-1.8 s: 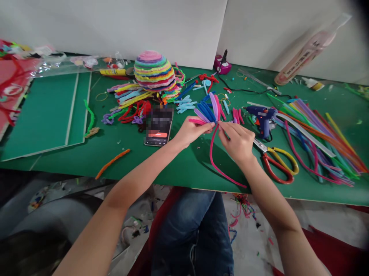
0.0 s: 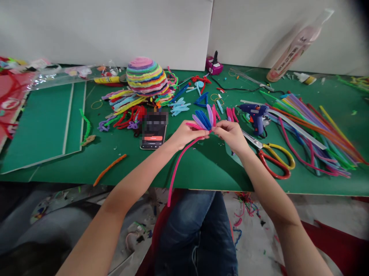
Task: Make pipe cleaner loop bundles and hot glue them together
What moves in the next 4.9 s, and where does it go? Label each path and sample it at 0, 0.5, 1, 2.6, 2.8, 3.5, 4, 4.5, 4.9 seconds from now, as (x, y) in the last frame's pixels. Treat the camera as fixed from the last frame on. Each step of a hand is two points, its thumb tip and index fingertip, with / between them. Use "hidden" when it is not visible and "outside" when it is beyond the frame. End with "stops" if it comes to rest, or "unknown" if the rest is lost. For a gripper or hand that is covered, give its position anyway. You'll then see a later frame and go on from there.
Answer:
pink, purple and blue loop bundle: (205, 120) (206, 120) (207, 120) (191, 96) (192, 97) (195, 100) (195, 102) (194, 105) (195, 109)
long pink pipe cleaner: (176, 166) (175, 163) (176, 164) (173, 152) (170, 152) (170, 156) (172, 156) (171, 158) (175, 159)
red and yellow scissors: (263, 149) (263, 149) (263, 149) (238, 150) (235, 150) (234, 149) (235, 148) (232, 148) (228, 152)
left hand: (210, 133)/(209, 132) (211, 134)/(207, 129) (209, 132)/(209, 134) (191, 103)/(202, 111) (192, 102)/(204, 113) (199, 106)/(195, 131) (203, 113)/(196, 132) (202, 117)/(197, 132) (202, 117)/(201, 129)
right hand: (210, 127)/(215, 133) (208, 129)/(212, 137) (209, 127)/(217, 135) (271, 154)/(232, 168) (259, 152)/(228, 170) (259, 152)/(229, 168) (252, 148)/(229, 162) (236, 149)/(232, 163) (231, 154)/(230, 169)

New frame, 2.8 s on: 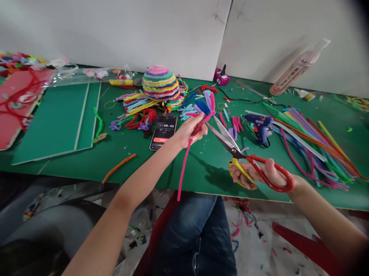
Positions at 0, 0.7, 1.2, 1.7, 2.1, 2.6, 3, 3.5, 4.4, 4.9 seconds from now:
pink, purple and blue loop bundle: (205, 105) (208, 109) (207, 110) (206, 113) (206, 116) (200, 110) (214, 120) (226, 118) (218, 121) (218, 123)
long pink pipe cleaner: (186, 155) (187, 158) (188, 158) (186, 160) (190, 161) (189, 153) (189, 160) (186, 158) (184, 163) (184, 163)
red and yellow scissors: (242, 157) (242, 155) (242, 155) (239, 155) (235, 159) (254, 159) (251, 156) stops
left hand: (205, 109)/(214, 121) (211, 114)/(206, 136) (214, 121)/(207, 138) (211, 123)/(207, 138) (212, 124)/(210, 135) (207, 118)/(214, 121) (216, 133)/(213, 142) (208, 130)/(212, 135) (220, 133)/(215, 132) (222, 136)/(214, 136)
right hand: (266, 160)/(235, 175) (267, 160)/(235, 174) (260, 156)/(235, 168) (243, 156)/(237, 170) (238, 160)/(236, 175) (250, 171)/(252, 167) (238, 138)/(238, 138) (230, 125)/(229, 134) (219, 134)/(220, 136) (219, 133)/(220, 137)

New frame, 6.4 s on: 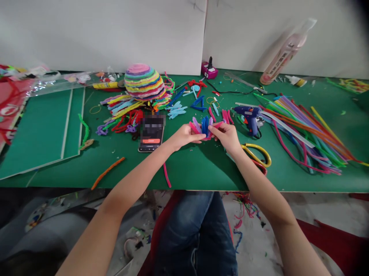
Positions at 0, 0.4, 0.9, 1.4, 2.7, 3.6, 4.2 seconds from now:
pink, purple and blue loop bundle: (205, 127) (204, 128) (205, 127) (200, 127) (195, 128) (196, 131) (196, 131)
left hand: (207, 137)/(206, 134) (205, 141)/(206, 134) (206, 136)/(205, 131) (207, 139)/(205, 133) (205, 142)/(208, 126) (207, 139)/(209, 126) (202, 140)/(206, 133)
right hand: (208, 126)/(209, 130) (207, 126)/(209, 128) (208, 125)/(210, 130) (203, 129)/(206, 129) (222, 116)/(225, 109) (208, 127)/(207, 119) (205, 133)/(206, 132)

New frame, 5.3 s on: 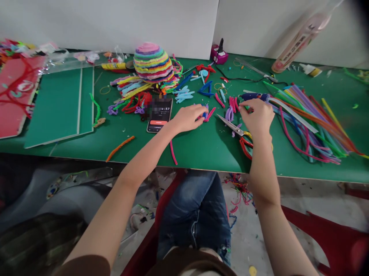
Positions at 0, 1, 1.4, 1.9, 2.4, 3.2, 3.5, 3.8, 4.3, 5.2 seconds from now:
pink, purple and blue loop bundle: (205, 114) (207, 105) (206, 102) (203, 97) stops
small pink pipe cleaner loop: (220, 100) (220, 100) (219, 99) (234, 92) (211, 109) (211, 114) (211, 114) (209, 116) (207, 118) (204, 113)
left hand: (204, 118)/(207, 114) (207, 121)/(210, 112) (209, 122)/(211, 113) (205, 118)/(206, 109) (213, 111)/(212, 112) (207, 119)/(206, 123) (207, 120)/(206, 124) (206, 121)/(206, 124) (205, 118)/(206, 122) (208, 115)/(206, 115)
right hand: (243, 107)/(240, 106) (244, 103)/(238, 100) (225, 104)/(226, 104) (242, 97)/(240, 97) (216, 117)/(218, 115) (215, 122)/(217, 122) (216, 117)/(216, 118) (213, 117)/(212, 117) (214, 121)/(210, 119) (254, 115)/(267, 114)

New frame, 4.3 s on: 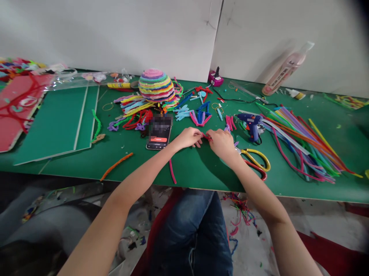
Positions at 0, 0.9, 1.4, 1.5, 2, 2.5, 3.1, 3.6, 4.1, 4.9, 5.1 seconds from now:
blue hot glue gun: (251, 120) (251, 120) (264, 110) (266, 107) (235, 124) (232, 129) (231, 129) (231, 129) (231, 129) (256, 121) (257, 121)
small pink pipe cleaner loop: (205, 136) (202, 131) (197, 124) (196, 122) (194, 121) (199, 124) (199, 124) (199, 123) (198, 124) (192, 118) (189, 115)
left hand: (203, 136)/(204, 139) (206, 133)/(204, 133) (200, 123)/(199, 124) (199, 122)/(197, 123) (199, 121)/(194, 121) (203, 125)/(200, 124) (203, 124)/(200, 124) (200, 124)/(199, 123) (202, 124)/(199, 124) (198, 119)/(192, 111) (195, 118)/(190, 113)
right hand: (212, 139)/(208, 136) (249, 134)/(261, 133) (253, 116)/(254, 117) (258, 111)/(256, 114) (225, 129)/(231, 132) (223, 135)/(227, 135) (225, 135)/(228, 136) (226, 135)/(230, 136) (226, 135)/(229, 136) (248, 123)/(257, 125) (250, 125)/(261, 125)

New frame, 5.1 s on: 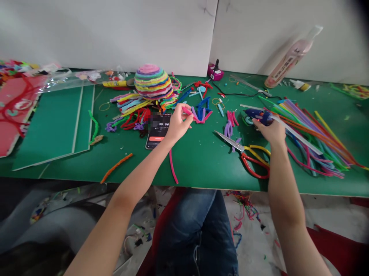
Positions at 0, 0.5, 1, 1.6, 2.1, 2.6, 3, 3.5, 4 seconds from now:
blue hot glue gun: (260, 116) (260, 112) (248, 110) stops
small pink pipe cleaner loop: (189, 112) (187, 111) (187, 112) (176, 104) (193, 121) (200, 129) (202, 131) (201, 127) (193, 119)
small purple pipe cleaner loop: (227, 130) (227, 130) (227, 130) (227, 130) (227, 130) (235, 118) (228, 122) (214, 131) (206, 161)
left hand: (195, 114)/(189, 109) (194, 112)/(190, 110) (195, 113)/(191, 111) (183, 102)/(175, 100) (195, 123)/(193, 120) (201, 132)/(200, 129) (204, 131)/(202, 130) (203, 127)/(202, 126) (196, 119)/(193, 119)
right hand: (253, 120)/(264, 120) (258, 118)/(263, 124) (244, 118)/(250, 123) (248, 130)/(257, 130) (231, 131)/(231, 130) (238, 126)/(236, 123) (224, 128)/(225, 128) (213, 136)/(213, 136) (209, 165)/(205, 165)

